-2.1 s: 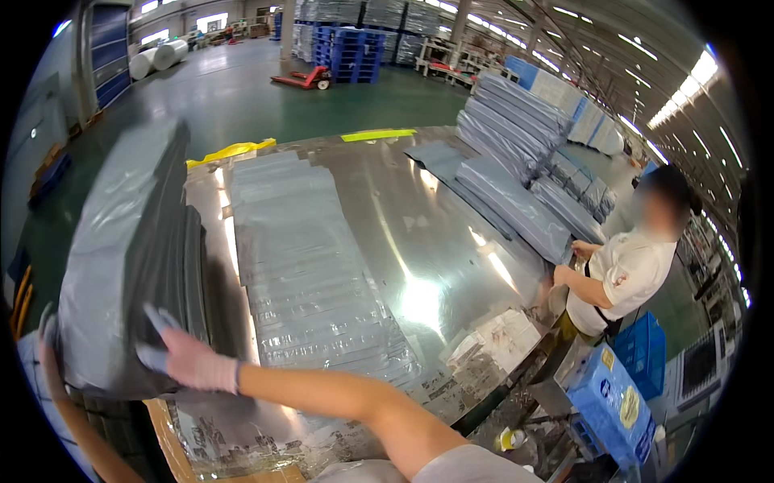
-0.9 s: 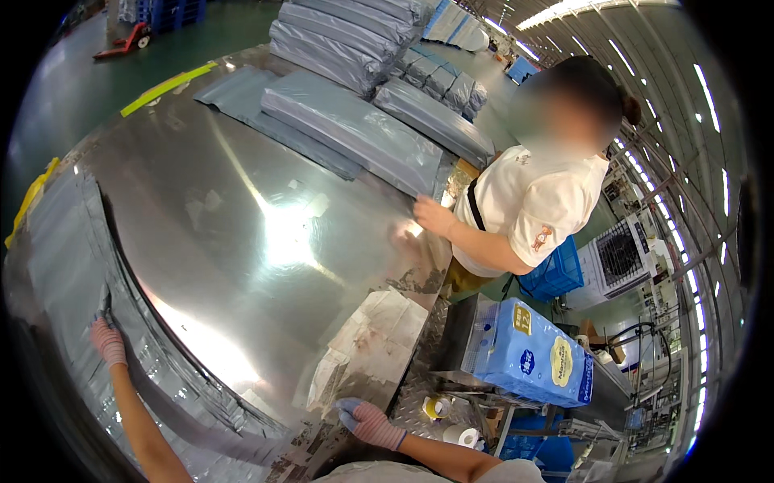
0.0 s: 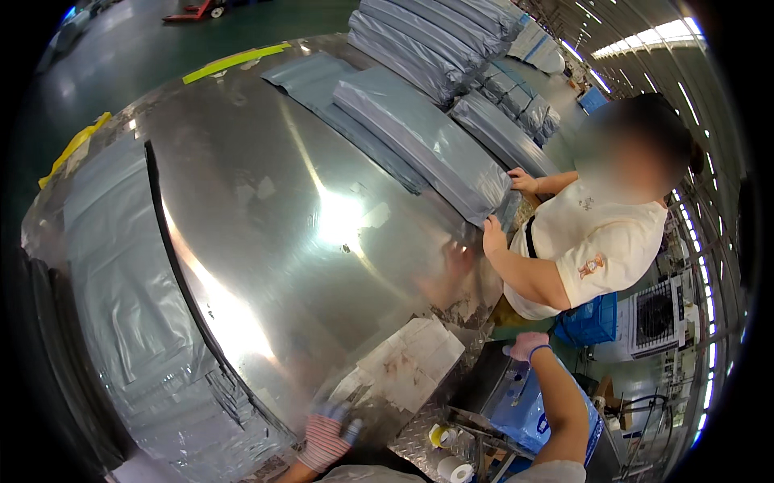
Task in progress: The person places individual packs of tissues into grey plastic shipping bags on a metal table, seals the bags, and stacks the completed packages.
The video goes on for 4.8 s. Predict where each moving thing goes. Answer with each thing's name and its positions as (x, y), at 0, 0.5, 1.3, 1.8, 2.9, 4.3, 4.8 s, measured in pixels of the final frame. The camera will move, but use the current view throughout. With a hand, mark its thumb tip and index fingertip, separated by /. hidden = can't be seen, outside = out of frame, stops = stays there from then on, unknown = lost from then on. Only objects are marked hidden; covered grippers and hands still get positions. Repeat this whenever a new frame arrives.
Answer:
blue Manhua tissue pack: (538, 413) (539, 420) (304, 330) (323, 304) (230, 386) (224, 447) (259, 459)
grey plastic shipping bag: (133, 290) (133, 290) (133, 290) (133, 290) (133, 290) (139, 284) (172, 353)
left hand: (356, 424)/(346, 407) (384, 426)/(377, 418) (178, 370)/(152, 351) (319, 397)/(312, 384) outside/(208, 461) (123, 364)/(111, 353) (195, 448)/(190, 447)
right hand: (504, 350)/(519, 342) (509, 365)/(509, 367) (340, 183)/(340, 177) (413, 283)/(412, 292) outside/(315, 429) (202, 331)/(199, 322) (281, 413)/(277, 407)

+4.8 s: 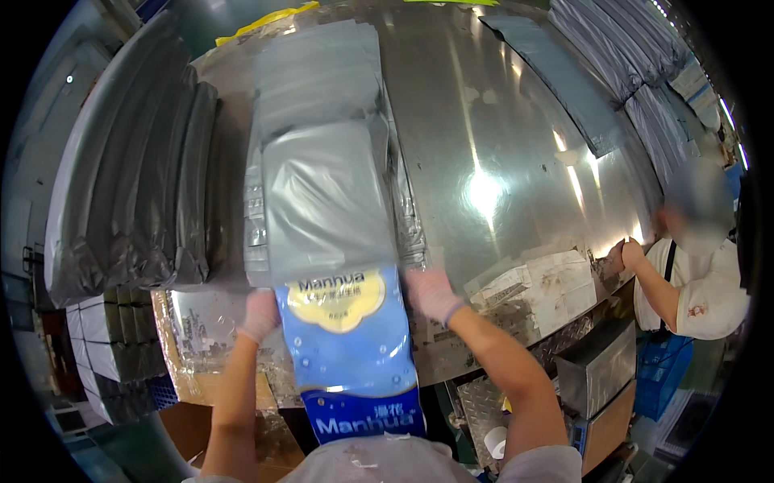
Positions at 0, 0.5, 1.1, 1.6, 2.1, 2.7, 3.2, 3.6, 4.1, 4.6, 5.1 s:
grey plastic shipping bag: (327, 199) (340, 232) (331, 194) (328, 170) (324, 174) (322, 181) (316, 206) (340, 195) (331, 177) (336, 179) (354, 177)
left hand: (287, 303)/(281, 301) (334, 392)/(333, 386) (314, 361)/(307, 356) (372, 298)/(369, 297) (407, 329)/(402, 316) (403, 343)/(400, 339) (349, 384)/(349, 377) (234, 425)/(222, 415) (393, 330)/(397, 279) (423, 331)/(419, 287) (419, 327)/(422, 291)
right hand: (413, 288)/(412, 281) (421, 393)/(427, 388) (426, 327)/(432, 328) (397, 322)/(396, 318) (396, 323)/(395, 321) (388, 326)/(385, 316) (412, 344)/(412, 346) (426, 316)/(423, 305) (410, 331)/(407, 335) (429, 349)/(424, 350) (423, 316)/(412, 325)

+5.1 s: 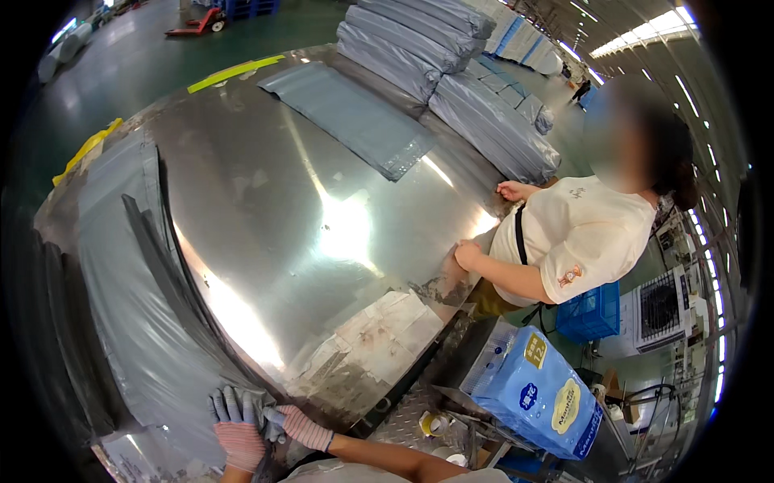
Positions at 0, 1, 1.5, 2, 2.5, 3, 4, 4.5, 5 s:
grey plastic shipping bag: (157, 320) (176, 330) (175, 325) (180, 319) (169, 326) (178, 362) hidden hidden hidden
left hand: (262, 424)/(244, 397) (243, 473)/(253, 469) (182, 428)/(190, 437) (178, 403)/(185, 391) (169, 420)/(184, 402) (186, 466)/(187, 444) unknown
right hand: (266, 411)/(264, 421) (275, 372)/(280, 382) (281, 361)/(282, 371) (250, 381)/(263, 356) (220, 362)/(227, 343) (247, 426)/(245, 367) unknown

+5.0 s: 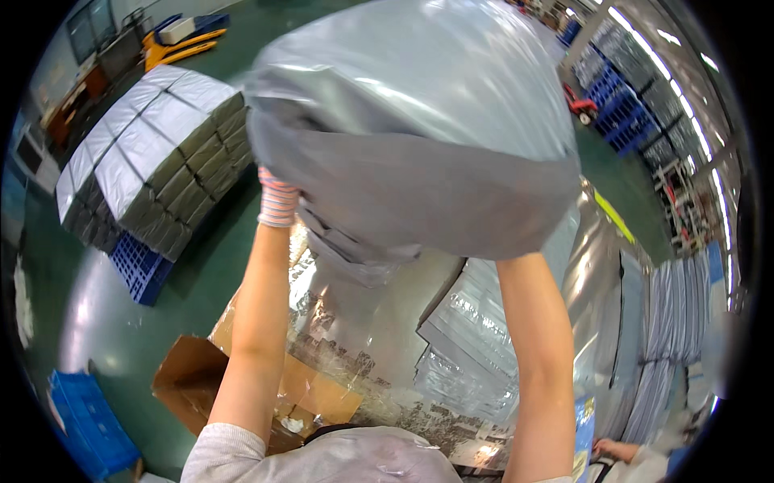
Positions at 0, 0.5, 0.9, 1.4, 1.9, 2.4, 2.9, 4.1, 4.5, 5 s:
grey plastic shipping bag: (417, 127) (430, 90) (599, 198) stops
pile of flat grey shipping bags: (474, 332) (474, 332) (474, 332) (474, 332) (474, 332) (546, 285) (542, 288) (537, 302) (532, 302) (518, 300)
left hand: (293, 146)/(295, 130) (207, 155)/(216, 138) (316, 258)/(318, 256) (340, 204)/(337, 199) (424, 251)/(421, 240) (490, 267)/(493, 264) (487, 279)/(493, 273) (497, 316)/(500, 310) (510, 325)/(515, 315) (492, 350)/(494, 343)
right hand: (507, 133)/(492, 127) (441, 108)/(465, 89) (365, 298)/(384, 279) (394, 248)/(396, 237) (514, 377)/(516, 372) (500, 354)/(503, 349) (493, 363)/(492, 361) (516, 340)/(513, 345) (514, 347)/(509, 353) (524, 353)/(520, 351)

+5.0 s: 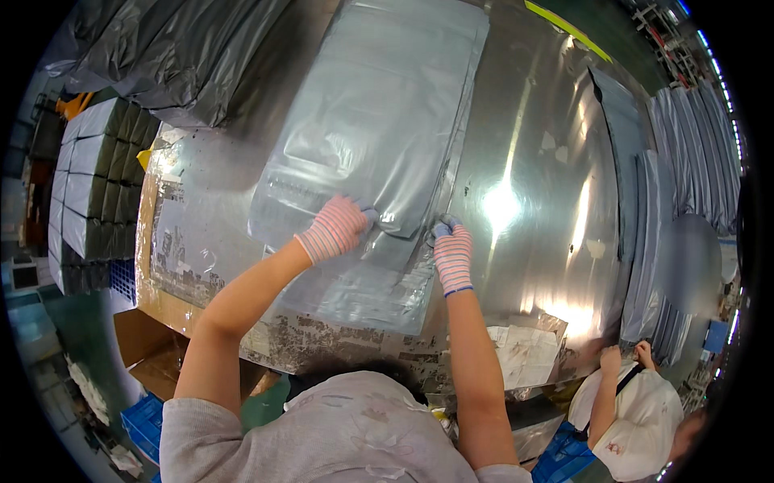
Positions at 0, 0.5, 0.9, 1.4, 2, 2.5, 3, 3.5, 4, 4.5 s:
pile of flat grey shipping bags: (369, 151) (375, 150) (388, 146) (391, 132) (437, 138) stops
left hand: (363, 230)/(367, 219) (286, 149)/(281, 150) (304, 164)/(293, 164) (294, 170)/(284, 169) (365, 201)/(349, 177) (402, 195)/(395, 165) stops
right hand: (439, 223)/(437, 221) (407, 221)/(410, 223) (432, 211)/(447, 220) (420, 219)/(422, 220) (427, 316)/(443, 296) (424, 329)/(443, 306) (422, 329)/(440, 308) (422, 328)/(439, 304) (418, 327)/(432, 301) (403, 316)/(420, 287)

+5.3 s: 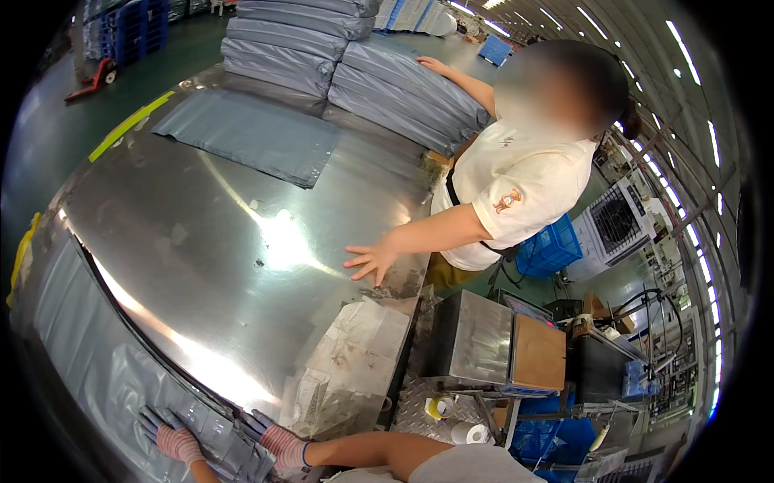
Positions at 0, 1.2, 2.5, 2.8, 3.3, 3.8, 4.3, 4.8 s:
blue Manhua tissue pack: (641, 380) (641, 380) (641, 380) (641, 380) (641, 380) (641, 380) (502, 406) (494, 388)
left hand: (167, 416)/(146, 409) (165, 415)/(142, 411) (287, 397)/(269, 384) (286, 396)/(268, 383) (281, 393)/(264, 378) (284, 390)/(263, 374) (293, 386)/(274, 371) (295, 425)/(271, 410)
right hand: (259, 468)/(239, 436) (259, 462)/(244, 444) (286, 396)/(271, 370) (284, 396)/(271, 370) (280, 393)/(269, 368) (451, 338)/(446, 325) (456, 329)/(461, 317) (467, 336)/(472, 322)

